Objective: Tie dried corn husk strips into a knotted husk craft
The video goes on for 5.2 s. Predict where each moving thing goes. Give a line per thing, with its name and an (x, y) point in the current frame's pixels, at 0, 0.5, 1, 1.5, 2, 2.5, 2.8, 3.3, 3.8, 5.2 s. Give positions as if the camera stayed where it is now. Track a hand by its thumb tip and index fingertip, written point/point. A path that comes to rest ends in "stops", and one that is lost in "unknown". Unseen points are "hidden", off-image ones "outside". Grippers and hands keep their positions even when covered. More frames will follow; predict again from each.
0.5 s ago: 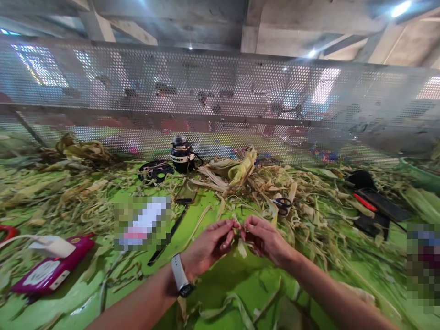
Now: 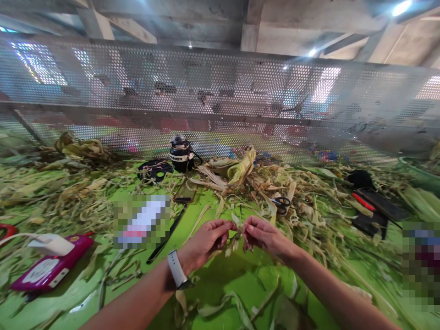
small knotted corn husk craft: (237, 230) (237, 230) (239, 234) (238, 233) (233, 233) (240, 233) (240, 234) (235, 229) (237, 224) (223, 213)
left hand: (236, 225)/(235, 231) (233, 222)/(235, 228) (245, 237)/(241, 247) (237, 235)/(235, 229) (233, 231)/(238, 231) (240, 230)/(240, 244) (247, 246)/(246, 248) (231, 226)/(227, 234) (228, 225)/(224, 225) (217, 208)/(215, 201)
right hand: (247, 225)/(247, 233) (249, 232)/(249, 237) (243, 239)/(244, 246) (242, 234)/(245, 239) (237, 247)/(240, 254) (243, 230)/(244, 237) (241, 231)/(242, 235) (243, 229)/(247, 236) (247, 217)/(255, 226) (267, 214)/(265, 223)

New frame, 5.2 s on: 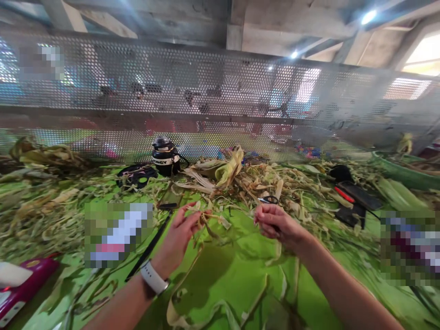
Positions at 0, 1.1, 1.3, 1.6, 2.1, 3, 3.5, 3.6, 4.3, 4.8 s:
small knotted corn husk craft: (210, 218) (215, 224) (218, 222) (216, 219) (216, 218) (219, 219) (220, 219) (217, 215) stops
black-handled scissors: (268, 201) (288, 195) (275, 193) (254, 212) (246, 221) (244, 228) (244, 228) (245, 226) (243, 221) (242, 223)
left hand: (203, 213)/(201, 205) (218, 222)/(214, 222) (218, 222)/(217, 220) (218, 222)/(215, 217) (217, 223)/(215, 216) (220, 225)/(216, 220) (219, 226)/(217, 220) (216, 221)/(215, 218) (210, 217)/(210, 213) (215, 221)/(214, 218)
right hand: (254, 216)/(253, 225) (296, 200)/(296, 200) (276, 200)/(277, 197) (254, 221)/(255, 214) (251, 230)/(253, 222) (244, 236)/(248, 229) (242, 236)/(252, 235) (243, 234)/(253, 234) (248, 226)/(248, 219) (246, 229)/(247, 224)

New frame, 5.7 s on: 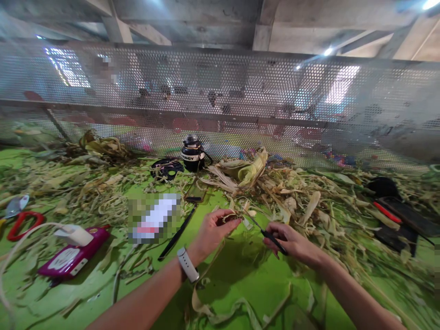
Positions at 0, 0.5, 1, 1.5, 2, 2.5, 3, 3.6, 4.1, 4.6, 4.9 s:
small knotted corn husk craft: (242, 214) (242, 213) (243, 217) (244, 217) (241, 215) (241, 217) (250, 230) (251, 235) (255, 237) (252, 238) (246, 227)
black-handled scissors: (265, 234) (265, 235) (265, 235) (266, 235) (269, 229) (267, 231) (263, 234) (267, 228) (275, 219) (267, 224) (279, 213)
left hand: (244, 222)/(240, 218) (242, 220)/(238, 217) (244, 224)/(241, 220) (244, 224)/(242, 222) (239, 219)/(240, 215) (239, 218)/(235, 212) (251, 233)/(247, 222) (250, 228)/(246, 241) (252, 238)/(248, 245) (256, 246)/(252, 238) (249, 231)/(245, 228)
right hand: (262, 241)/(270, 244) (260, 243)/(268, 244) (260, 246)/(269, 245) (260, 242)/(271, 244) (262, 233)/(272, 237) (260, 236)/(269, 238) (251, 243)/(261, 230) (254, 238)/(263, 231) (264, 230)/(269, 231) (258, 236)/(265, 228) (269, 218)/(275, 219)

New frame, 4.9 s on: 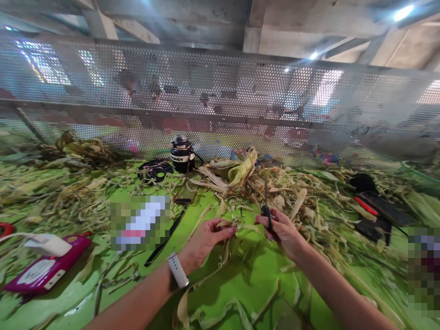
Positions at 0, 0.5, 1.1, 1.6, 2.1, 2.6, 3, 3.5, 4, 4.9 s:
small knotted corn husk craft: (235, 225) (220, 206) (226, 212) (227, 212) (221, 208) (227, 219) (227, 219) (227, 220) (228, 219) (226, 211)
black-handled scissors: (267, 211) (250, 236) (252, 233) (251, 231) (246, 247) (244, 248) (245, 247) (245, 249) (243, 250) (258, 227)
left hand: (237, 230)/(234, 227) (220, 210)/(217, 206) (229, 220)/(225, 212) (230, 221)/(225, 213) (224, 214)/(222, 208) (231, 224)/(227, 215) (231, 225)/(228, 217) (232, 224)/(230, 218) (233, 224)/(229, 218) (224, 215)/(223, 212)
right hand: (257, 216)/(263, 216) (252, 232)/(251, 252) (252, 227)/(251, 244) (249, 229)/(251, 243) (246, 246)/(247, 262) (240, 252)/(243, 262) (241, 252)/(243, 260) (239, 257)/(241, 261) (236, 259)/(244, 263) (259, 232)/(266, 233)

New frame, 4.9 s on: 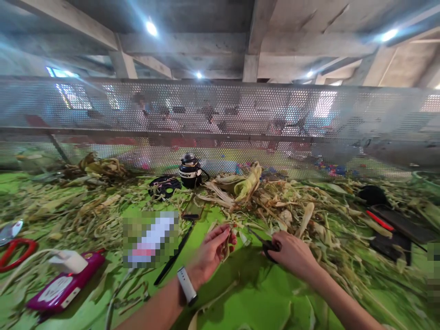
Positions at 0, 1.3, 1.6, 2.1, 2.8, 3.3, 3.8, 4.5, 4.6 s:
small knotted corn husk craft: (234, 227) (240, 244) (240, 243) (240, 251) (246, 243) (241, 242) (243, 240) (249, 241) (252, 234)
left hand: (232, 231)/(231, 228) (243, 242)/(242, 255) (241, 241)/(240, 251) (241, 247)/(240, 258) (246, 248)/(247, 254) (241, 243)/(243, 247) (243, 248)/(240, 251) (247, 252)/(247, 258) (247, 255)/(250, 260)
right hand: (267, 249)/(274, 251) (242, 238)/(248, 248) (244, 239)/(249, 251) (242, 246)/(246, 256) (256, 227)/(253, 243) (246, 238)/(245, 245) (246, 234)/(245, 236) (251, 225)/(256, 232) (257, 220)/(261, 227)

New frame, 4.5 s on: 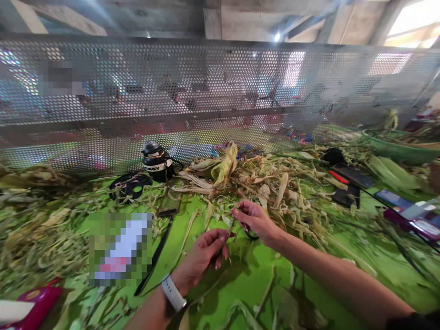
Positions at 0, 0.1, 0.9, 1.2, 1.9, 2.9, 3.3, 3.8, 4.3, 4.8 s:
small knotted corn husk craft: (231, 225) (234, 217) (252, 191) (249, 190) (216, 210) hidden hidden hidden hidden hidden
yellow-green corn husk bundle: (223, 166) (223, 166) (223, 166) (223, 166) (223, 166) (221, 162) (235, 148) (259, 136) (244, 151) (231, 157)
pale tan dried corn husk: (195, 183) (195, 183) (195, 183) (195, 183) (195, 183) (195, 183) (195, 183) (195, 183) (199, 179) (193, 164)
left hand: (230, 236)/(232, 240) (231, 238)/(235, 241) (221, 229)/(223, 234) (221, 229)/(222, 234) (199, 218)/(204, 227) (216, 224)/(221, 235) (196, 210)/(201, 218) (208, 195)/(209, 204) (209, 197)/(214, 190) (191, 159)/(189, 158)
right hand: (231, 209)/(238, 214) (236, 203)/(242, 208) (250, 186)/(252, 186) (248, 190)/(250, 183) (219, 209)/(219, 207) (227, 171)/(226, 175) (254, 136)/(252, 139) (273, 119)/(270, 122) (256, 140)/(250, 141) (241, 161)/(237, 152)

